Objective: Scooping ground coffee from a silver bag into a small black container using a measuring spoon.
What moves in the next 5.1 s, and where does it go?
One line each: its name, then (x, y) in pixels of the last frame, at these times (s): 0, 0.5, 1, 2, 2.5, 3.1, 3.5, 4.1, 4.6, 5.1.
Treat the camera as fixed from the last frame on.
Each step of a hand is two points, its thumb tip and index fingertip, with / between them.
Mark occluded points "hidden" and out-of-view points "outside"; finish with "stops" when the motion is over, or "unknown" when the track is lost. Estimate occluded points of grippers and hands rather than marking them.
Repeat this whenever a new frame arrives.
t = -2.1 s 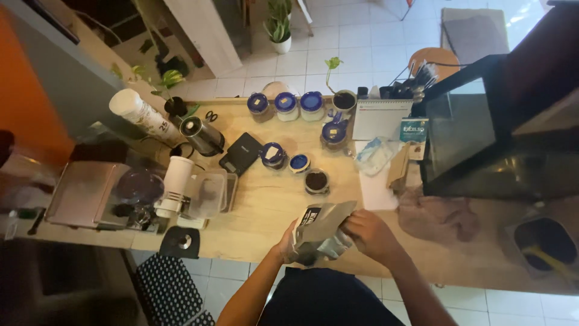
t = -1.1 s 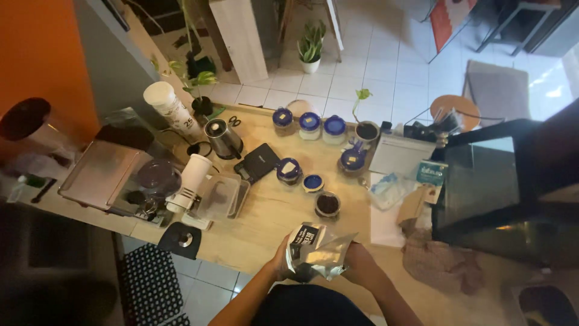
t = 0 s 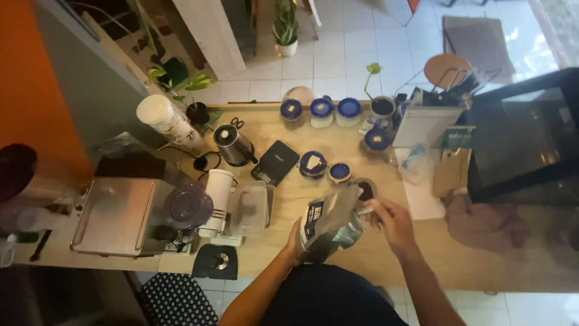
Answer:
silver coffee bag with black label: (329, 224) (329, 220) (317, 213) (331, 212) (336, 221) (334, 226) (335, 226) (339, 222) (331, 211) (323, 204)
metal measuring spoon: (365, 210) (387, 201) (387, 197) (364, 203) hidden hidden hidden hidden (373, 200) (394, 186)
left hand: (300, 217)/(315, 220) (298, 207)/(316, 215) (295, 209)/(314, 212) (307, 195)/(316, 207) (305, 204)/(322, 212) (306, 208)/(320, 214) (304, 210)/(319, 215) (314, 203)/(328, 213) (313, 200)/(323, 206) (308, 200)/(320, 206)
right hand: (375, 202)/(367, 204) (416, 199)/(406, 197) (404, 203)/(399, 201) (377, 203)/(372, 204) (361, 224)/(364, 221) (350, 235)/(355, 235) (350, 231)/(353, 234) (368, 216)/(363, 220) (398, 200)/(394, 195) (420, 190)/(416, 184)

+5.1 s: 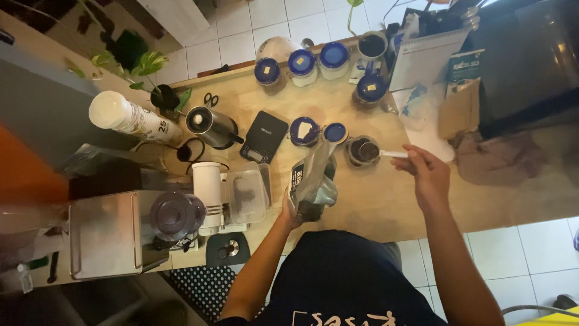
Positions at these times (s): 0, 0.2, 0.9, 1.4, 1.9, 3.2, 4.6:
silver coffee bag with black label: (312, 182) (313, 186) (320, 184) (324, 181) (338, 190) (335, 191) (333, 195)
left hand: (295, 182)/(310, 184) (293, 182)/(309, 185) (292, 180)/(312, 182) (304, 180)/(315, 180) (303, 178)/(322, 180) (296, 176)/(318, 179) (294, 183)/(314, 184)
right hand: (413, 154)/(408, 147) (411, 150)/(406, 146) (388, 151)/(381, 148) (407, 152)/(401, 150) (366, 193)/(376, 200) (365, 209)/(370, 207) (352, 206)/(362, 208)

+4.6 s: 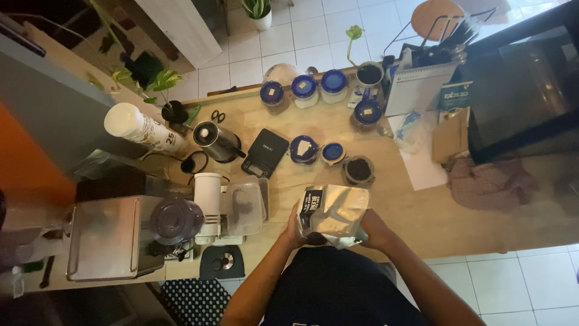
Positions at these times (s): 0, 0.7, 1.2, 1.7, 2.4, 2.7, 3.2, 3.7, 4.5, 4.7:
silver coffee bag with black label: (333, 214) (329, 208) (320, 200) (319, 197) (327, 202) (337, 207) (336, 212) (324, 203) (315, 203) (318, 205)
metal measuring spoon: hidden (361, 196) (378, 174) (378, 173) (352, 191) (354, 192) (357, 195) (360, 197) (382, 166) (382, 167)
left hand: (296, 200)/(315, 202) (299, 197)/(318, 200) (297, 196)/(312, 193) (297, 190)/(313, 193) (300, 190)/(313, 196) (302, 195)/(320, 198) (302, 197)/(320, 201) (304, 190)/(326, 185) (293, 198)/(313, 196) (290, 198)/(309, 199)
right hand: (351, 223)/(360, 226) (369, 187)/(359, 192) (405, 169)/(396, 168) (386, 183)/(381, 177) (370, 191)/(362, 193) (351, 220)/(366, 216) (352, 225)/(359, 226) (373, 191)/(366, 191) (404, 166)/(398, 163) (393, 170)/(388, 166)

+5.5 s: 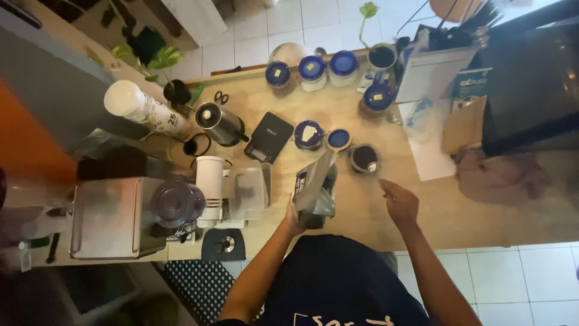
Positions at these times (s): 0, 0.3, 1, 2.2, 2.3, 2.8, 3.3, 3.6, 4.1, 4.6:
silver coffee bag with black label: (314, 191) (315, 195) (370, 201) (383, 212) (372, 213) (326, 211) (309, 207) (299, 209) (319, 204) (333, 184)
metal measuring spoon: (377, 177) (388, 181) hidden hidden hidden (361, 199) (369, 178) (377, 157) (374, 154) (377, 160)
left hand: (296, 187)/(312, 190) (307, 196)/(320, 201) (337, 188)/(353, 189) (345, 202)/(361, 198) (335, 204)/(352, 200) (291, 205)/(309, 203) (277, 207)/(298, 206) (279, 208)/(296, 207) (296, 199)/(314, 199) (313, 173)/(321, 182)
right hand: (387, 189)/(379, 184) (404, 191)/(398, 187) (415, 214)/(412, 210) (407, 219)/(411, 217) (393, 218)/(398, 219) (374, 192)/(362, 195) (396, 175)/(387, 174) (397, 160)/(390, 156) (384, 166)/(375, 158) (402, 153)/(392, 156)

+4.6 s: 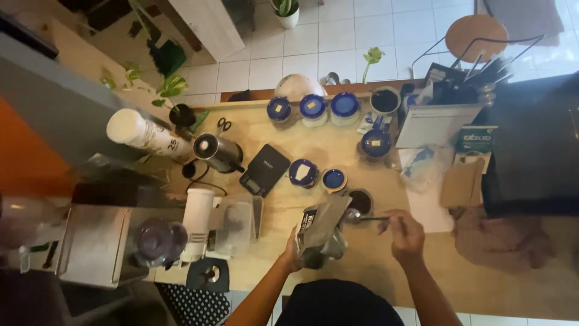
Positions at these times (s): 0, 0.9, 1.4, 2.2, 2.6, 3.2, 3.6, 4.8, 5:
silver coffee bag with black label: (322, 231) (325, 230) (322, 238) (320, 258) (311, 256) (308, 240) (310, 237) (312, 232) (313, 236)
metal measuring spoon: (367, 218) hidden hidden hidden (350, 252) (378, 220) (380, 202) (351, 236) (347, 252)
left hand: (303, 217)/(311, 226) (298, 218)/(314, 226) (290, 236)/(309, 238) (283, 247)/(302, 245) (276, 249)/(296, 251) (275, 241)/(294, 237) (278, 235)/(298, 232) (287, 224)/(307, 225) (283, 229)/(303, 229)
right hand: (393, 216)/(383, 216) (352, 236)/(347, 232) (341, 251)/(347, 250) (335, 276)/(340, 277) (366, 249)/(357, 244) (404, 223)/(396, 219) (399, 205)/(391, 201) (371, 236)/(360, 238) (364, 251)/(356, 254)

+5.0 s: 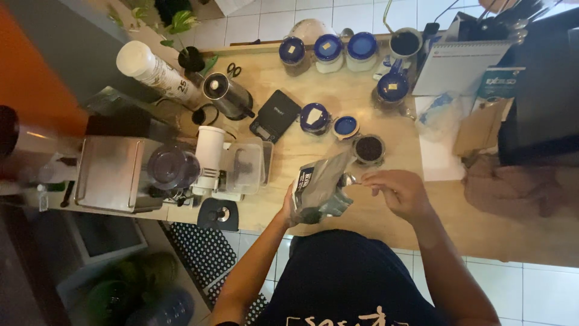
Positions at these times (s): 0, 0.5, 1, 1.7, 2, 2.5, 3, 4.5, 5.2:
silver coffee bag with black label: (321, 187) (317, 203) (319, 206) (332, 212) (335, 215) (329, 202) (323, 199) (326, 192) (328, 198)
metal measuring spoon: (358, 182) (351, 209) (354, 218) (361, 208) (363, 205) (367, 199) (375, 174) hidden hidden
left hand: (293, 179)/(312, 181) (292, 193)/(311, 195) (296, 196)/(314, 199) (297, 197)/(318, 200) (296, 196)/(320, 203) (292, 195)/(309, 194) (289, 190)/(309, 190) (298, 171)/(315, 183) (301, 178)/(319, 185)
right hand: (375, 181)/(367, 184) (374, 204)/(362, 211) (380, 217)/(370, 223) (353, 236)/(364, 230) (357, 231)/(357, 222) (373, 195)/(367, 193) (405, 172)/(396, 171) (363, 174)/(355, 175) (347, 214)/(360, 210)

